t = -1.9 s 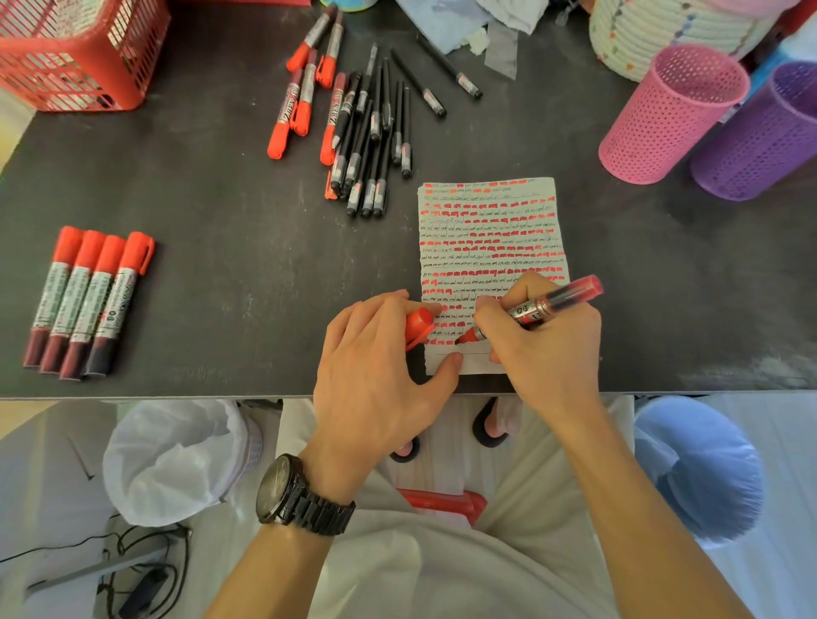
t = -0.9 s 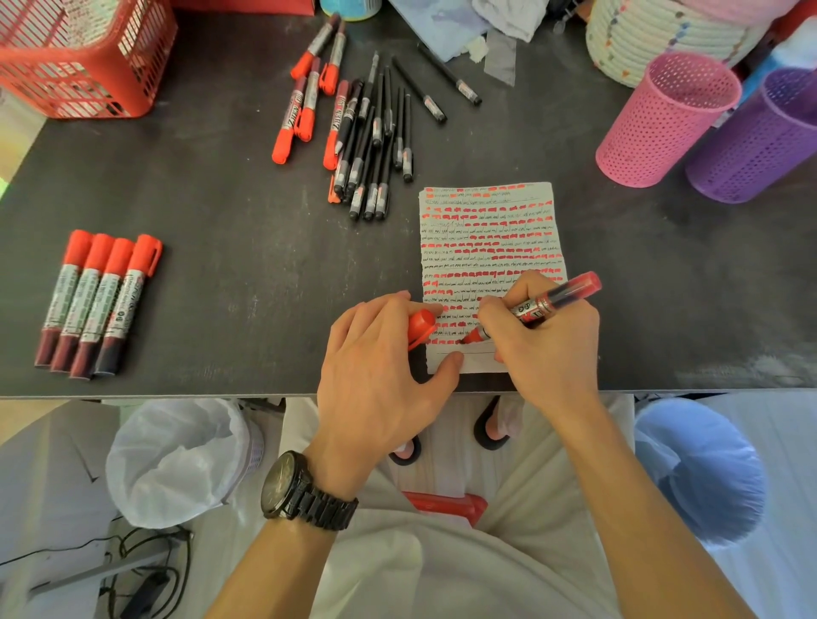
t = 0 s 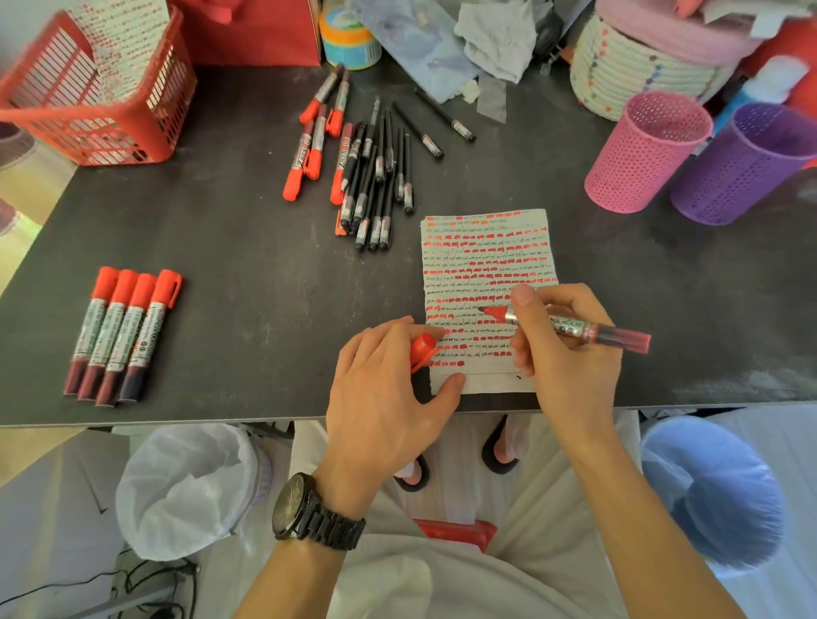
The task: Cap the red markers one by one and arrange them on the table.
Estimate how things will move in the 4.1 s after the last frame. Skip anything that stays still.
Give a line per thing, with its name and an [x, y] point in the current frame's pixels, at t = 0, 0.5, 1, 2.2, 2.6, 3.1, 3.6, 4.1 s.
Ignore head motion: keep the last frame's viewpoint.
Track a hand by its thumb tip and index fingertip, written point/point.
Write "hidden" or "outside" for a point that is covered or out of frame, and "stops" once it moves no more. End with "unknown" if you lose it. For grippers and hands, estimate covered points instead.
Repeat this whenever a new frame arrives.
red marker with white label: [568, 328] [584, 454] [557, 499] [479, 507] [470, 510] [423, 499] [430, 493] [378, 400]
red marker cap: [421, 350] [397, 433] [437, 491] [432, 496] [422, 488] [396, 467] [408, 456] [338, 351]
left hand: [462, 376]/[437, 333] [424, 415]/[415, 440] [462, 501]/[456, 481] [447, 508]/[457, 485] [447, 508]/[447, 456] [352, 359]/[338, 432] [380, 346]/[354, 413] [366, 386]/[358, 360]
right hand: [523, 284]/[524, 303] [585, 443]/[562, 444] [551, 472]/[549, 500] [486, 506]/[477, 508] [482, 508]/[469, 517] [443, 495]/[415, 523] [452, 491]/[416, 515] [396, 402]/[368, 428]

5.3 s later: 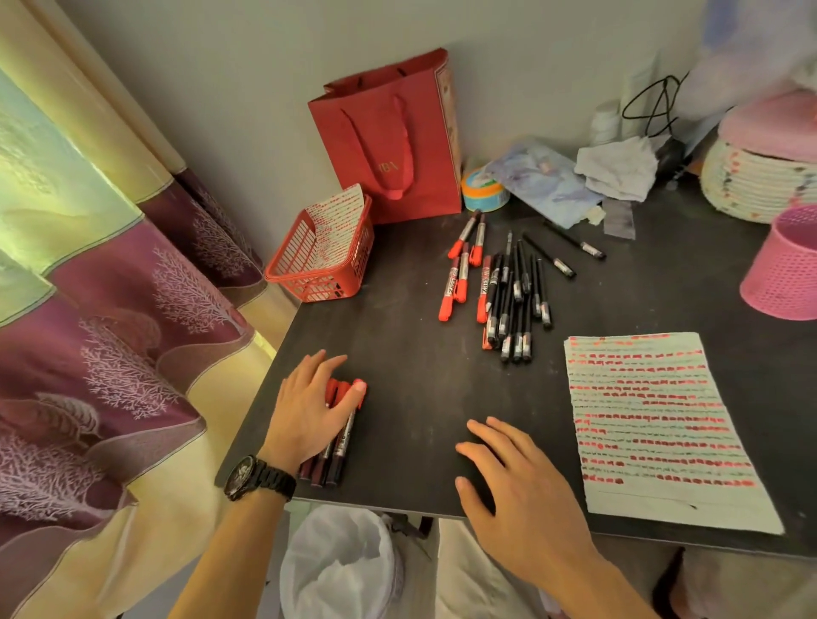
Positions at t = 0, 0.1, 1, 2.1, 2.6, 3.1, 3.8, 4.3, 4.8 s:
red marker with white label: [451, 285] [451, 285] [451, 285] [543, 415] [695, 539] [728, 585] [806, 472] [741, 436] [718, 457]
red marker cap: [446, 309] [446, 309] [446, 309] [498, 448] [637, 568] [602, 529] [557, 478] [583, 463] [577, 460]
left hand: [359, 382]/[344, 358] [365, 387]/[356, 364] [426, 327]/[413, 311] [494, 459]/[495, 426] [624, 508]/[639, 566] [678, 533]/[668, 617] [591, 461]/[581, 497] [630, 492]/[596, 448] [632, 500]/[594, 449]
right hand: [462, 484]/[460, 455] [459, 484]/[459, 457] [458, 489]/[457, 460] [539, 435]/[533, 412] [691, 532]/[666, 520] [798, 486]/outside outside/[800, 470] [693, 401]/[684, 430] [657, 437]/[668, 460]

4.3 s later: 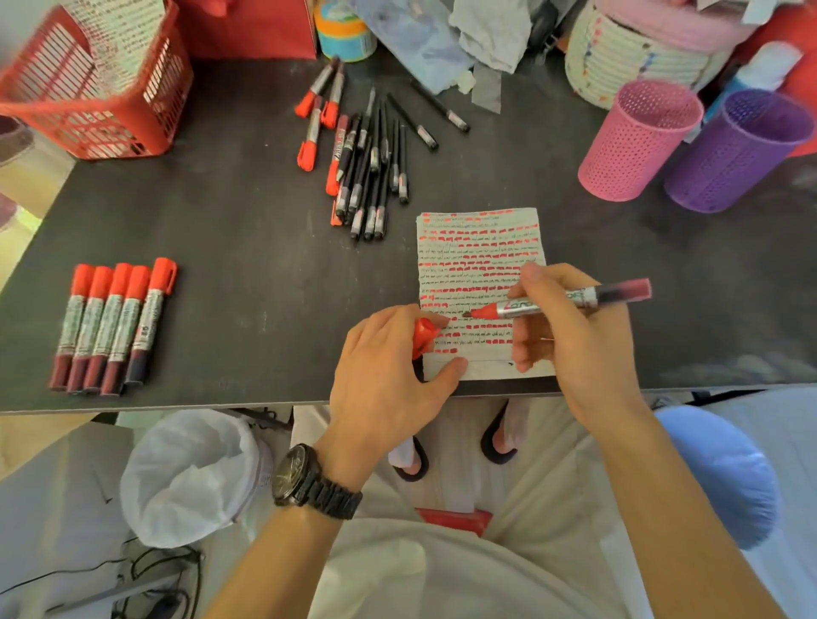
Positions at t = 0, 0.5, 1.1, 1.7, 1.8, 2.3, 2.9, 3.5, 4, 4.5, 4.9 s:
red marker with white label: [559, 301] [538, 321] [531, 322] [531, 322] [531, 321] [533, 321] [532, 322] [570, 309] [554, 377] [527, 479] [525, 474]
red marker cap: [424, 336] [419, 333] [421, 332] [421, 332] [421, 333] [422, 333] [422, 334] [420, 330] [376, 365] [402, 472] [419, 476]
left hand: [463, 358]/[439, 320] [464, 364]/[437, 322] [463, 364]/[435, 324] [463, 362]/[435, 324] [463, 362]/[435, 324] [463, 362]/[435, 323] [461, 362]/[436, 324] [464, 359]/[440, 320] [402, 364]/[397, 379] [423, 471]/[423, 474] [439, 478]/[431, 462]
right hand: [526, 262]/[514, 292] [492, 305]/[498, 324] [488, 306]/[497, 328] [490, 308]/[498, 331] [490, 308]/[496, 329] [490, 307]/[496, 327] [489, 306]/[495, 327] [531, 265]/[539, 305] [580, 375]/[541, 367] [526, 456]/[520, 478] [527, 449]/[520, 475]

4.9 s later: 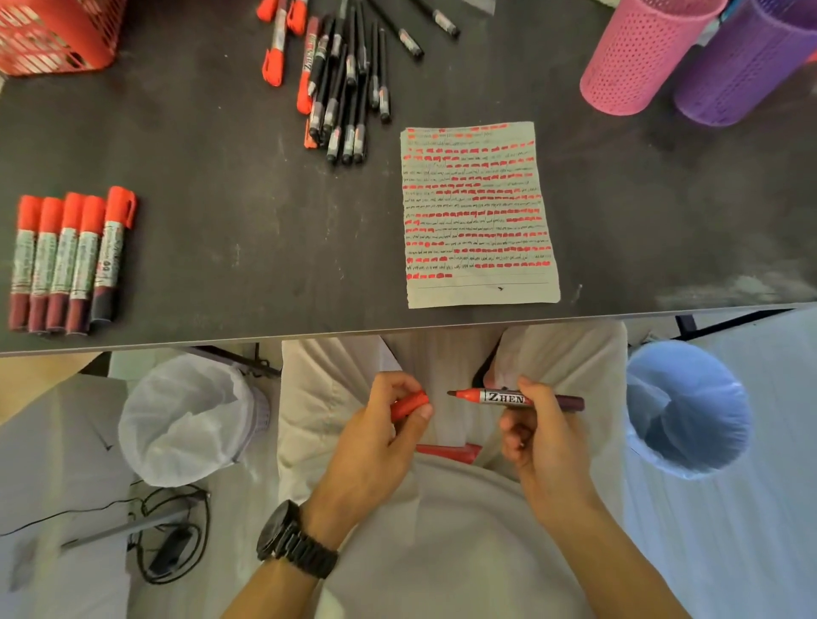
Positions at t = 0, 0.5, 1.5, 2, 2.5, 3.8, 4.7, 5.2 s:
red marker with white label: [513, 400] [485, 405] [462, 413] [454, 419] [402, 403] [384, 256] outside outside
red marker cap: [408, 406] [430, 408] [419, 406] [412, 402] [373, 373] [350, 216] outside [11, 209]
left hand: [428, 407]/[420, 392] [447, 418]/[446, 400] [436, 413]/[440, 400] [434, 416]/[438, 385] [326, 262]/[327, 322] [375, 260]/[368, 238] outside outside
right hand: [516, 376]/[508, 400] [490, 379]/[487, 405] [481, 402]/[472, 429] [463, 423]/[452, 440] [422, 411]/[393, 445] [404, 273]/[389, 331] [265, 295]/[269, 254] [269, 285]/[265, 242]

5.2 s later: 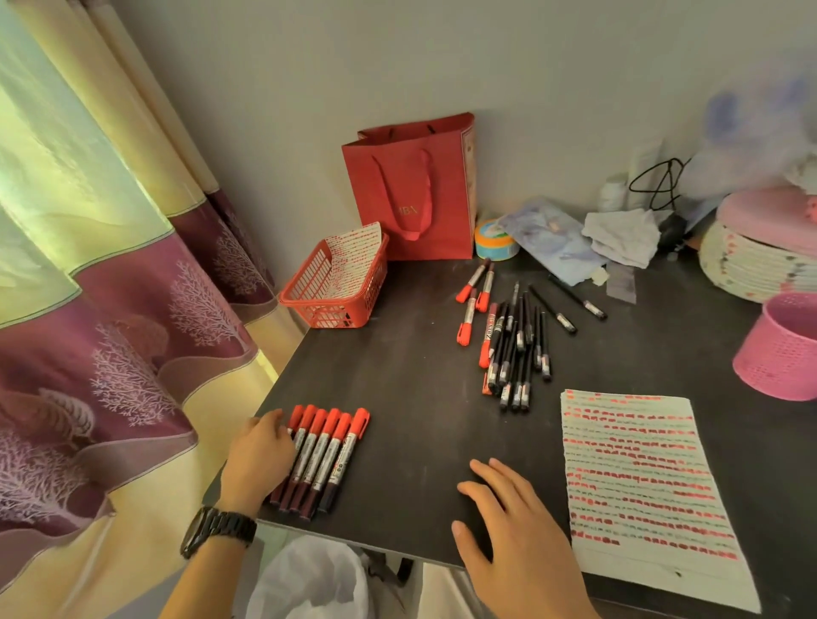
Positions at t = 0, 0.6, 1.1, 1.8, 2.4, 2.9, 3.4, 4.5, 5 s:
red marker with white label: [468, 313] [468, 313] [428, 343] [639, 578] outside outside [727, 515] [713, 528] [708, 525]
red marker cap: [463, 334] [463, 334] [409, 360] [582, 590] outside outside [585, 508] stops
left hand: [283, 426]/[282, 410] [456, 341]/[465, 320] [411, 362]/[411, 357] [553, 550]/[601, 596] outside outside [638, 559]/[598, 508] [642, 560]/[596, 490] [640, 560]/[594, 491]
right hand: [448, 514]/[447, 472] [451, 516]/[448, 478] [452, 515]/[445, 477] [664, 550]/[636, 529] [754, 608]/outside outside [779, 475]/[680, 486] [652, 496]/[659, 523] [648, 499]/[655, 526]

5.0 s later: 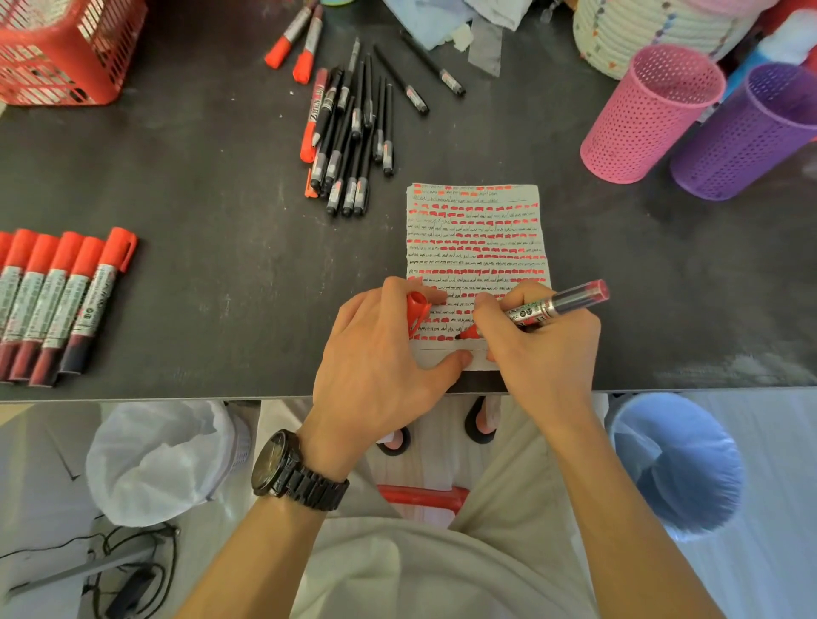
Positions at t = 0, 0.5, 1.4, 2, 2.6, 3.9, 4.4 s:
red marker with white label: [534, 310] [531, 312] [534, 311] [595, 308] [558, 489] [469, 485] [448, 497]
red marker cap: [417, 310] [418, 311] [417, 310] [418, 312] [394, 472] [412, 482] [399, 479]
left hand: [468, 352]/[432, 293] [467, 353]/[429, 294] [468, 351]/[431, 295] [465, 352]/[438, 291] [425, 468]/[415, 461] [439, 497]/[441, 472] [431, 493]/[421, 425]
right hand: [484, 293]/[487, 318] [484, 293]/[486, 319] [488, 294]/[491, 322] [546, 254]/[545, 258] [554, 470]/[546, 491] [499, 470]/[487, 477] [461, 481]/[443, 515]

